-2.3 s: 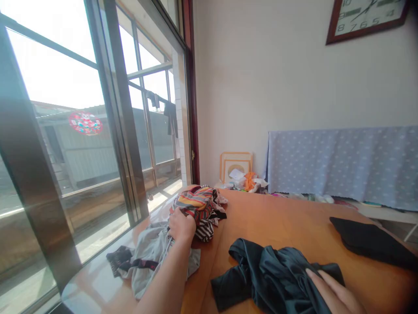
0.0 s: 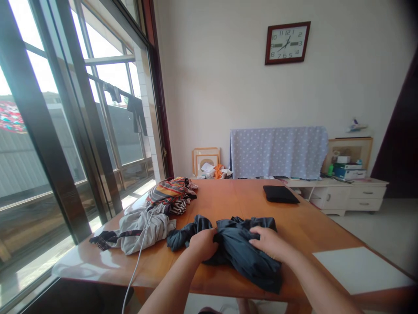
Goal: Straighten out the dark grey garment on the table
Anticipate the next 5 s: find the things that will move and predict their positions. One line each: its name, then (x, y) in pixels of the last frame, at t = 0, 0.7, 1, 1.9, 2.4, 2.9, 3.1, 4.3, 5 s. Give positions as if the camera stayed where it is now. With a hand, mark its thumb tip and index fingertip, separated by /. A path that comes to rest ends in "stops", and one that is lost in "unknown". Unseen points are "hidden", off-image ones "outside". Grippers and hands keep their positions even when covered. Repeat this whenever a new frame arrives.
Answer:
dark grey garment: (234, 244) (232, 230) (232, 227) (241, 239) (251, 244) (246, 244) (244, 242) (243, 245) (238, 243)
left hand: (216, 242)/(217, 232) (203, 225)/(205, 222) (229, 244)/(235, 231) (235, 256)/(236, 246) (200, 238)/(200, 239) (223, 243)/(224, 235) (219, 242)/(219, 226) (188, 231)/(187, 232) (200, 249)/(202, 244)
right hand: (253, 239)/(253, 234) (261, 230)/(265, 240) (261, 235)/(255, 228) (260, 242)/(260, 248) (311, 226)/(310, 225) (272, 256)/(269, 244) (273, 248)/(270, 248) (283, 226)/(284, 231) (253, 214)/(253, 217)

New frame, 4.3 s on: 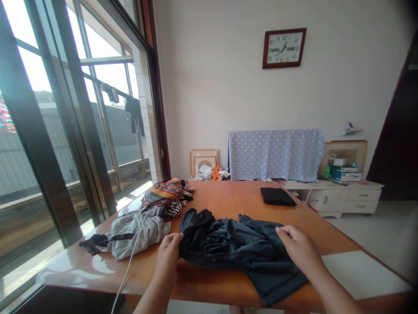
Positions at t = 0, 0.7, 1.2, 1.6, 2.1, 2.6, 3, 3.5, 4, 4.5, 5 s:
dark grey garment: (238, 249) (233, 246) (225, 239) (234, 243) (232, 238) (221, 217) (222, 216) (224, 229) (225, 236) (229, 243) (233, 242)
left hand: (182, 234)/(181, 234) (194, 253)/(197, 248) unknown
right hand: (279, 228)/(281, 234) (249, 216)/(249, 219) (228, 204)/(229, 200) (257, 237)/(264, 228) (253, 218)/(254, 220) (235, 214)/(236, 208) (249, 230)/(243, 230) (267, 247)/(264, 250) (254, 263)/(249, 248) (272, 255)/(272, 256) (277, 248)/(272, 244)

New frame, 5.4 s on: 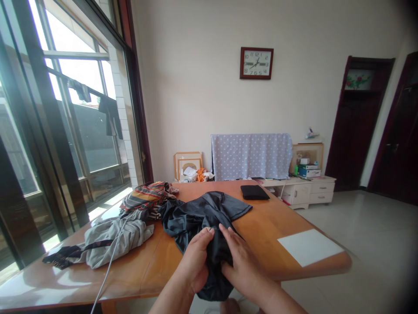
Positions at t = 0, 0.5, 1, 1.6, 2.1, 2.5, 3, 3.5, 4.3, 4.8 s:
dark grey garment: (208, 227) (213, 239) (211, 234) (216, 239) (215, 248) (212, 251) (221, 242) (225, 237) (220, 250) (213, 245)
left hand: (216, 231)/(215, 237) (206, 235)/(208, 235) (191, 215)/(204, 219) (207, 231)/(199, 215) (195, 227)/(202, 229) (192, 217)/(201, 224) (211, 230)/(207, 231) (159, 222)/(158, 229) (189, 234)/(192, 233) (198, 238)/(195, 254)
right hand: (228, 257)/(224, 228) (234, 241)/(229, 232) (241, 236)/(238, 214) (226, 224)/(220, 229) (234, 215)/(239, 208) (218, 234)/(215, 236) (238, 206)/(224, 213) (267, 204)/(265, 205) (267, 214)/(270, 225) (232, 219)/(228, 214)

